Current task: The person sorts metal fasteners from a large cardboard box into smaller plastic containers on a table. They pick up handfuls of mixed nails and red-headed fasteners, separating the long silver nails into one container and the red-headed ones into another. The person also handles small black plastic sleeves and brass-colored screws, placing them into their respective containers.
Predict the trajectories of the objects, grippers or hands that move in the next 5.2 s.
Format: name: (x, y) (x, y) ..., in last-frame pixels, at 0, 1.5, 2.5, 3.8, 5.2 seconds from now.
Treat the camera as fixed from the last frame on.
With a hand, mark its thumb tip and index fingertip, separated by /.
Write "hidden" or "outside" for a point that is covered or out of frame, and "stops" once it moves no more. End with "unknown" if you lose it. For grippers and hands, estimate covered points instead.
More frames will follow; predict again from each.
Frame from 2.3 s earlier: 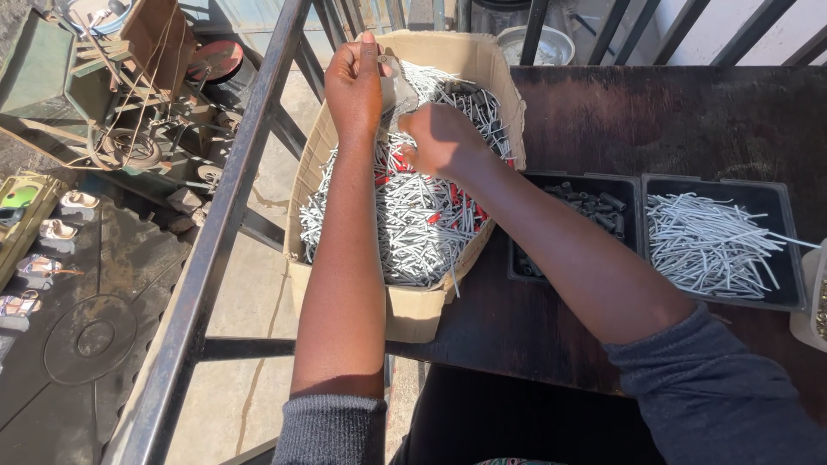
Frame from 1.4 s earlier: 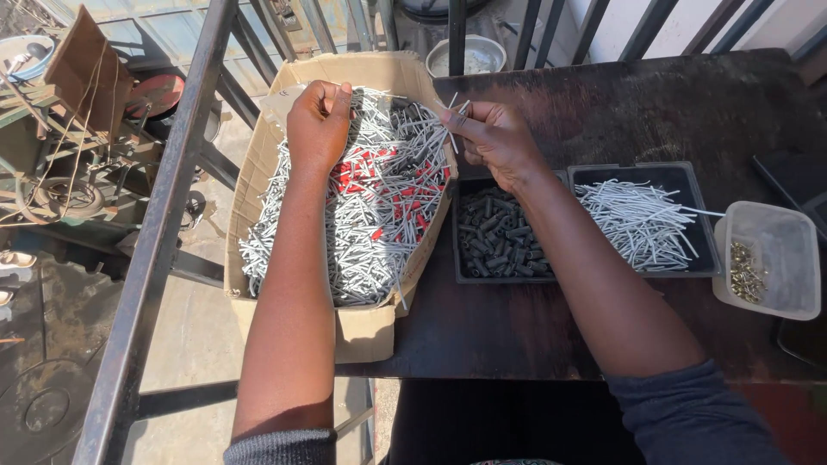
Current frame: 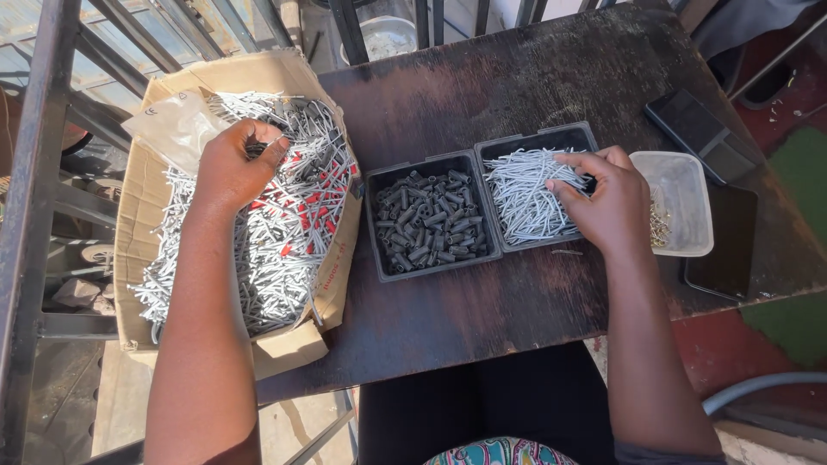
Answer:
left hand: (282, 141)/(276, 135) (278, 148)/(278, 145) (262, 157)/(271, 160) (252, 139)/(260, 141) (236, 99)/(241, 101)
right hand: (552, 187)/(559, 156) (565, 172)/(567, 167) (329, 129)/(308, 124) (292, 159)/(282, 150) (273, 121)/(270, 116)

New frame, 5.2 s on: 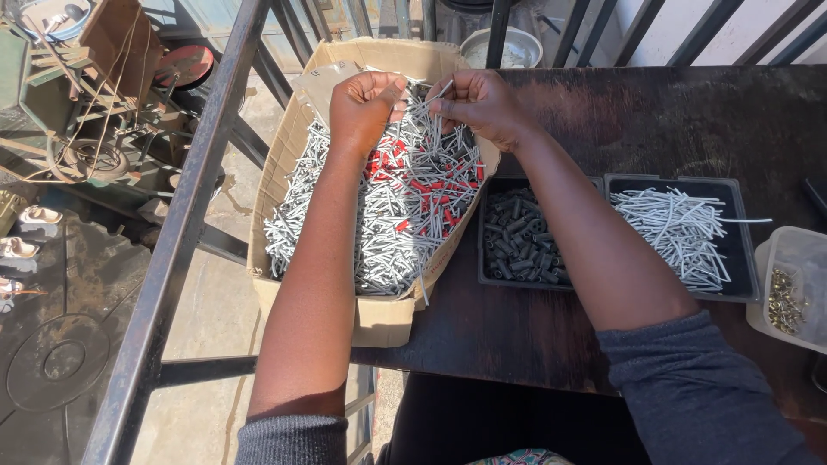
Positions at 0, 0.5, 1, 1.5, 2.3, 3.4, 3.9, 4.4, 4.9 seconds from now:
handful of silver-white nails: (433, 98) (436, 100) (426, 110) (401, 88) (375, 111) (388, 115) (351, 97) (353, 107) (354, 110)
left hand: (402, 78)/(404, 80) (443, 102)/(426, 107) (420, 135)/(435, 117) (406, 82)/(416, 104) (364, 73)/(370, 92) (387, 89)/(384, 107) (331, 64)/(342, 84) (330, 64)/(345, 82) (331, 63)/(348, 76)
right hand: (430, 105)/(426, 100) (429, 109)/(424, 100) (429, 105)/(427, 94) (431, 101)/(424, 94) (409, 158)/(410, 152) (401, 153)/(407, 147) (380, 213)/(371, 189) (375, 209)/(374, 193) (364, 260)/(353, 202)

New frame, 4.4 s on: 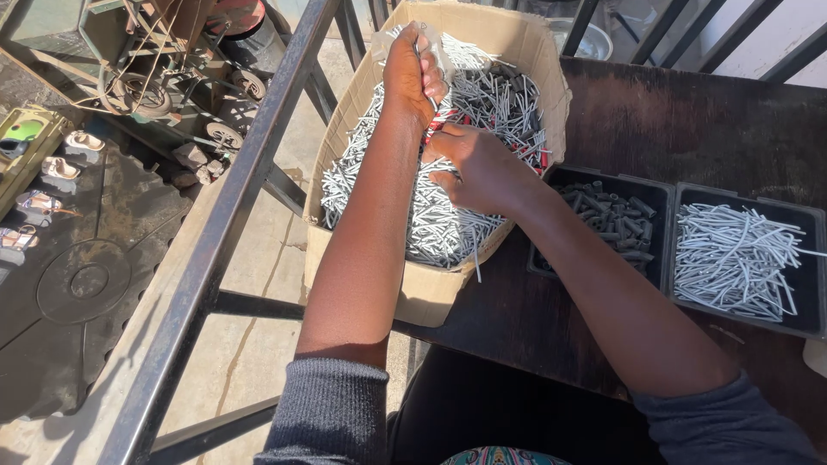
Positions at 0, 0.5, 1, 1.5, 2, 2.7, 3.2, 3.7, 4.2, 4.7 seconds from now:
handful of silver-white nails: (426, 71) (426, 75) (413, 70) (435, 72) (488, 91) (467, 110) (468, 107) (475, 114) (475, 108) (478, 104)
pinch of silver-white nails: hidden hidden hidden (486, 124) (505, 86) hidden hidden hidden hidden hidden
red-headed fastener: hidden hidden hidden hidden hidden hidden hidden (484, 126) (486, 160) (489, 134)
left hand: (413, 22)/(424, 43) (413, 22)/(427, 38) (397, 21)/(406, 40) (437, 36)/(445, 52) (490, 24)/(509, 65) (459, 51)/(504, 74) (465, 47)/(479, 70) (480, 32)/(493, 50) (463, 29)/(472, 91) (468, 37)/(485, 85)
right hand: (437, 178)/(439, 162) (416, 227)/(416, 168) (415, 222)/(411, 183) (460, 139)/(461, 121) (492, 84)/(497, 79) (491, 92)/(474, 82) (484, 134)/(473, 113) (493, 127)/(492, 123) (496, 155)/(490, 150) (500, 131)/(493, 126)

